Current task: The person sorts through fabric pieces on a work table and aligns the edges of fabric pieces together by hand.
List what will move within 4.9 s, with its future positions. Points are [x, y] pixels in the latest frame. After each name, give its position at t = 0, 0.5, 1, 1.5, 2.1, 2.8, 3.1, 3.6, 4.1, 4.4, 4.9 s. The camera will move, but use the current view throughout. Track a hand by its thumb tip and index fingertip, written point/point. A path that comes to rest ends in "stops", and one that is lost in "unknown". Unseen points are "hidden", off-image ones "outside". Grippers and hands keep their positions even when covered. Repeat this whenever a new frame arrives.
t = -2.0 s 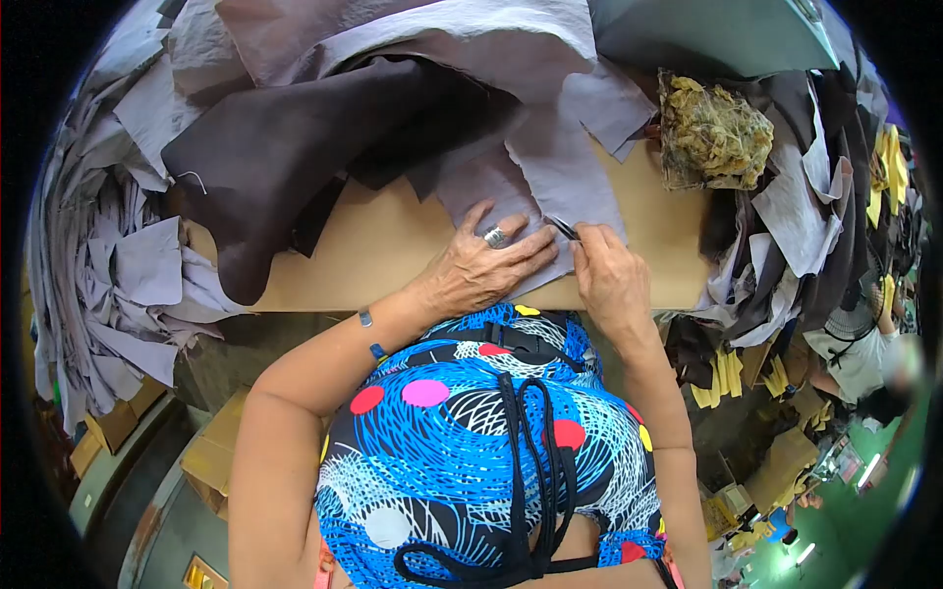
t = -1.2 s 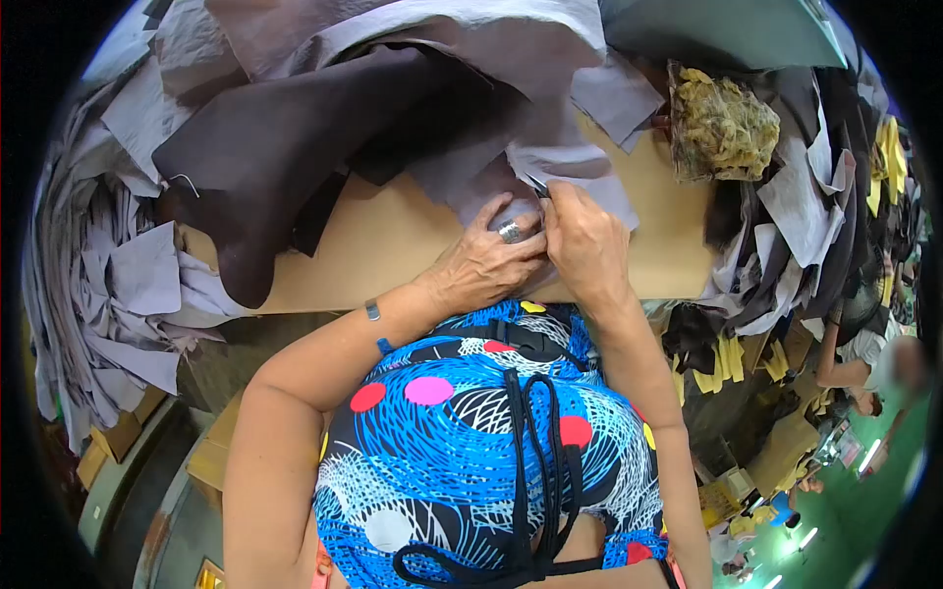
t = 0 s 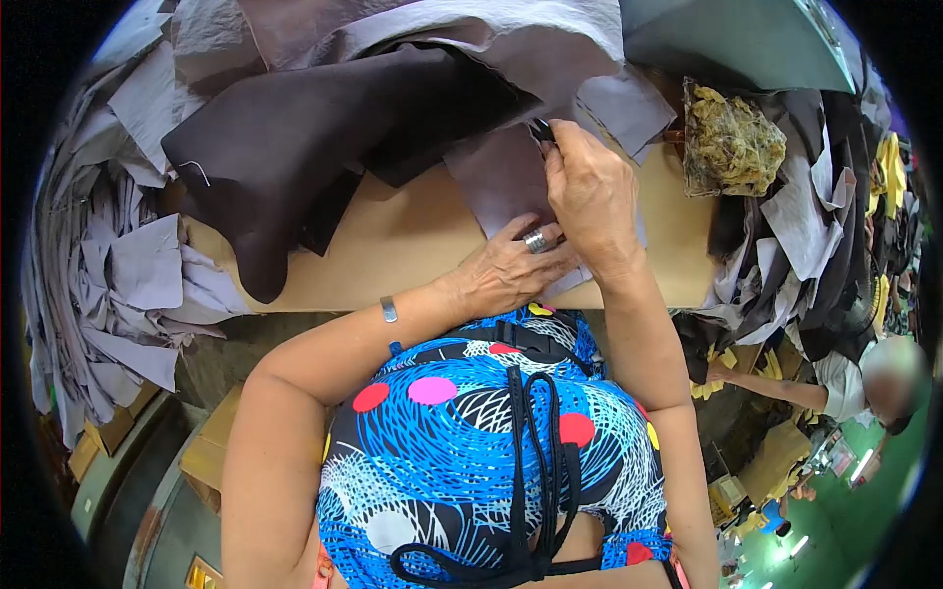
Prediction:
black thread snips: [544, 131] [571, 131] [637, 180] [675, 215] stops
large lavender fabric piece: [516, 40] [522, 41] [520, 47] [505, 49] [506, 54] [504, 59] stops
left hand: [545, 282]/[574, 259] [554, 288]/[582, 268] [495, 172]/[528, 153] [483, 186]/[518, 166] [516, 244]/[541, 233] [517, 251]/[534, 244] [516, 254]/[532, 246] [510, 271]/[533, 257] [549, 242]/[556, 235] [548, 239]/[555, 232] [533, 243]/[555, 234]
right hand: [554, 145]/[562, 142] [583, 145]/[586, 133] [652, 197]/[668, 175] [601, 172]/[617, 129] [597, 172]/[603, 123] [596, 174]/[600, 128] [596, 172]/[597, 129] stops

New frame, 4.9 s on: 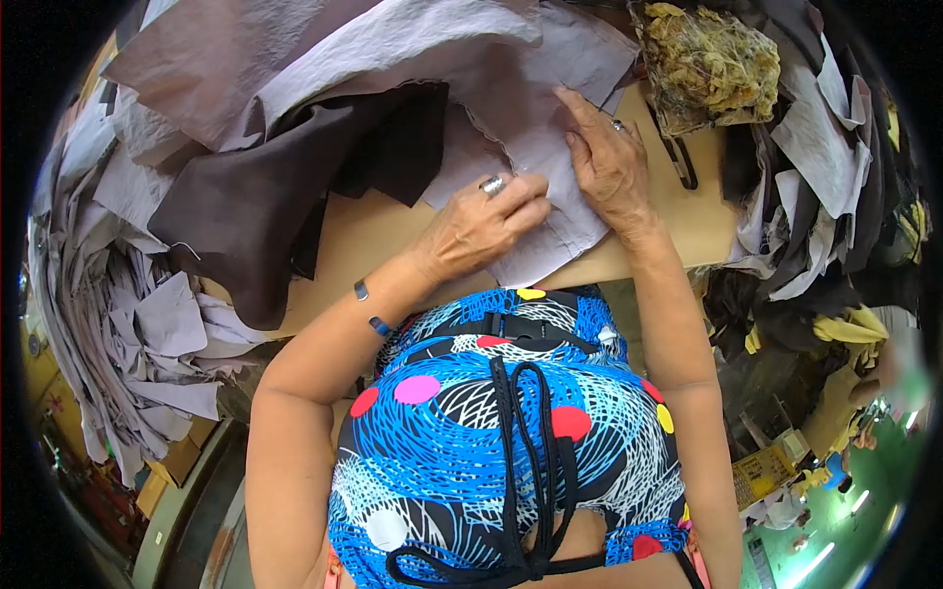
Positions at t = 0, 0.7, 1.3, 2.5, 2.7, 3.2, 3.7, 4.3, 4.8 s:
left hand: [525, 220]/[545, 206] [515, 237]/[547, 209] [521, 243]/[553, 212] [512, 231]/[539, 210] [514, 236]/[543, 212] [509, 218]/[535, 192] [515, 226]/[546, 208] [509, 217]/[530, 188] [526, 258]/[567, 235]
right hand: [578, 135]/[559, 89] [584, 137]/[560, 91] [584, 140]/[557, 94] [577, 121]/[552, 78] [578, 125]/[555, 78] [572, 114]/[551, 65] [577, 116]/[551, 67] [574, 110]/[554, 52] [581, 114]/[559, 55]

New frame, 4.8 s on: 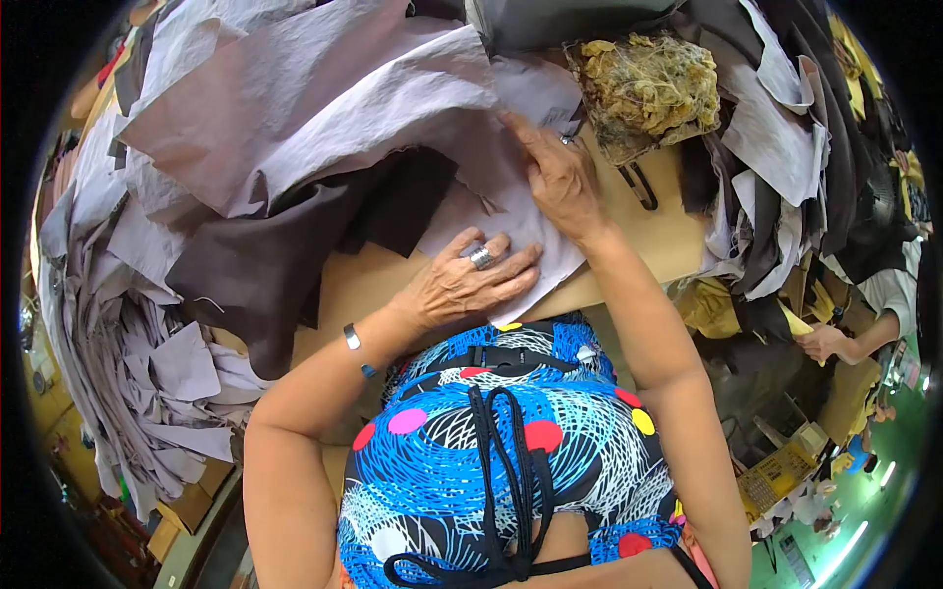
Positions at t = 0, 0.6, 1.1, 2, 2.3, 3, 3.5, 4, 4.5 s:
large lavender fabric piece: [405, 106] [406, 109] [404, 109] [398, 113] [400, 112] [382, 97] [373, 64] [382, 117] [384, 124]
dark brown fabric piece: [268, 253] [268, 253] [268, 253] [268, 253] [268, 253] [268, 253] [248, 229] [278, 268] [278, 268]
left hand: [499, 296]/[532, 271] [475, 254]/[492, 233] [471, 249]/[487, 224] [465, 242]/[478, 219] [463, 244]/[477, 221] [437, 167]/[455, 142] [418, 115]/[422, 97] [432, 214]/[446, 187] [471, 264]/[492, 237]
right hand: [534, 158]/[505, 108] [534, 152]/[502, 107] [532, 152]/[506, 102] [501, 213]/[499, 153] [492, 201]/[500, 142] [510, 158]/[515, 107] [516, 167]/[513, 115] [530, 180]/[525, 123] [516, 157]/[500, 104]

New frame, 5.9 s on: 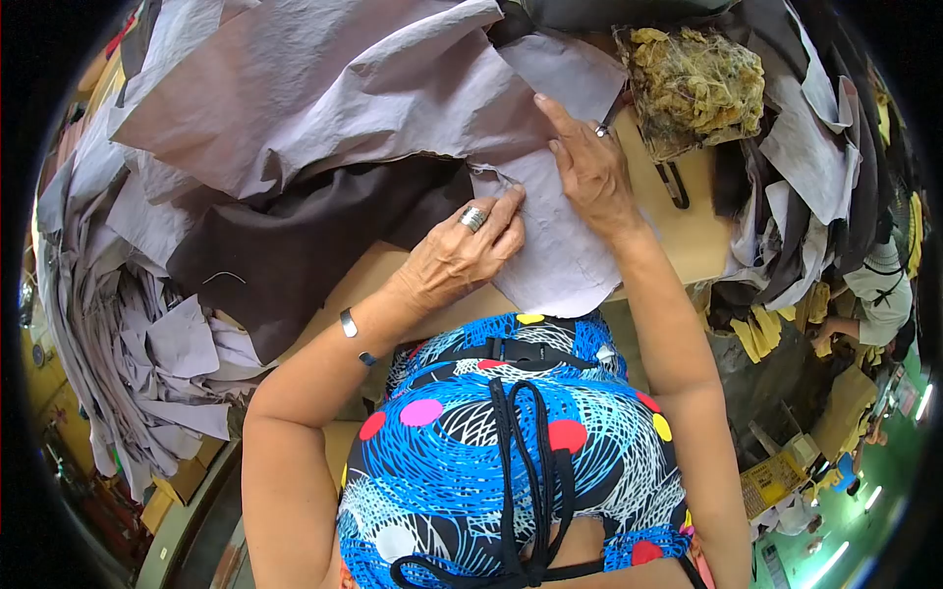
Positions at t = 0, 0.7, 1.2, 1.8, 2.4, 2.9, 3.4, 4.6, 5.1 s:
left hand: [496, 241]/[513, 217] [492, 246]/[507, 223] [494, 242]/[512, 221] [491, 235]/[506, 214] [493, 239]/[503, 223] [493, 240]/[507, 226] [475, 231]/[499, 205] [482, 228]/[497, 211] [469, 224]/[491, 201]
right hand: [554, 144]/[541, 96] [549, 137]/[528, 87] [551, 133]/[524, 92] [543, 133]/[521, 84] [543, 200]/[530, 111] [600, 241]/[579, 161] [539, 134]/[523, 64] [542, 133]/[529, 68] [550, 136]/[541, 83]

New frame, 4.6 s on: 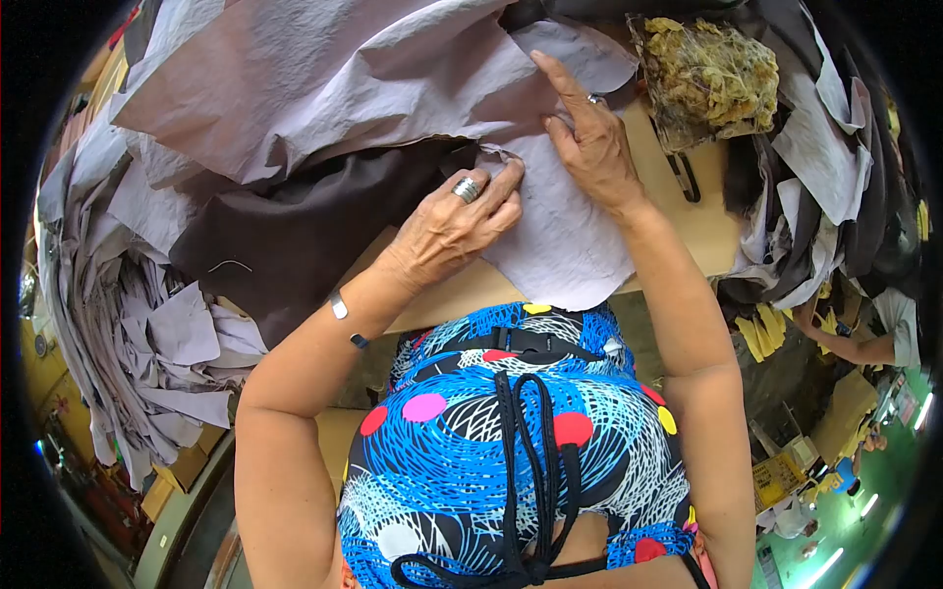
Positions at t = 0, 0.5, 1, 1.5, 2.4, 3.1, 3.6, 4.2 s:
large lavender fabric piece: [420, 77] [421, 73] [424, 70] [422, 59] [412, 58] [421, 40] [399, 74] [396, 37]
dark brown fabric piece: [287, 230] [287, 230] [291, 221] [286, 209] [275, 192] [273, 168] [272, 199] [278, 198]
left hand: [490, 215]/[506, 197] [477, 210]/[499, 188] [451, 186]/[478, 163] [469, 159]/[476, 131] [419, 175]/[432, 129] [412, 117]/[426, 97] [346, 171]/[353, 137] [419, 146]/[437, 97]
right hand: [553, 120]/[541, 53] [562, 123]/[554, 68] [525, 162]/[523, 130] [523, 187]/[513, 166] [518, 180]/[514, 135] [518, 185]/[526, 128] [523, 210]/[520, 152] [523, 209]/[522, 151]

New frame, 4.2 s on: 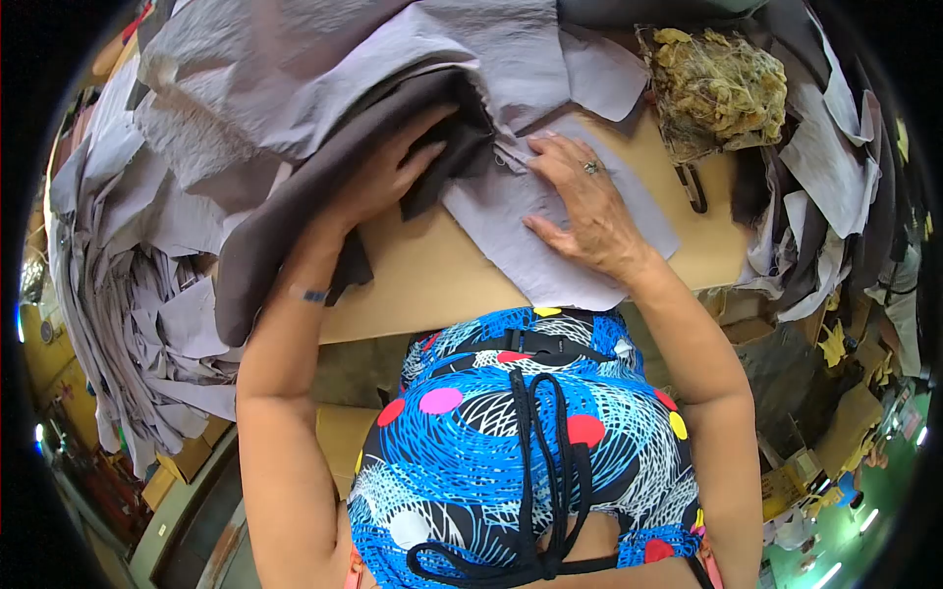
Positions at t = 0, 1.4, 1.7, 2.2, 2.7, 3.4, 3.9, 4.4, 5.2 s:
large lavender fabric piece: [413, 44] [429, 75] [429, 75] [436, 61] [441, 69] [441, 73] stops
dark brown fabric piece: [295, 199] [305, 216] [304, 215] [302, 207] [297, 218] stops
left hand: [434, 151]/[452, 104] [455, 208]/[481, 187] [443, 167]/[474, 137] [465, 152]/[485, 108] [455, 167]/[493, 143] [492, 212]/[519, 193] [497, 215]/[523, 190] [499, 222]/[527, 197] [498, 222]/[525, 206]
right hand: [534, 216]/[534, 160] [532, 122]/[531, 72] [553, 155]/[540, 117] [487, 250]/[467, 215] [506, 258]/[472, 228] [582, 146]/[604, 86] [575, 136]/[574, 83] [567, 141]/[578, 80] [551, 143]/[546, 84]

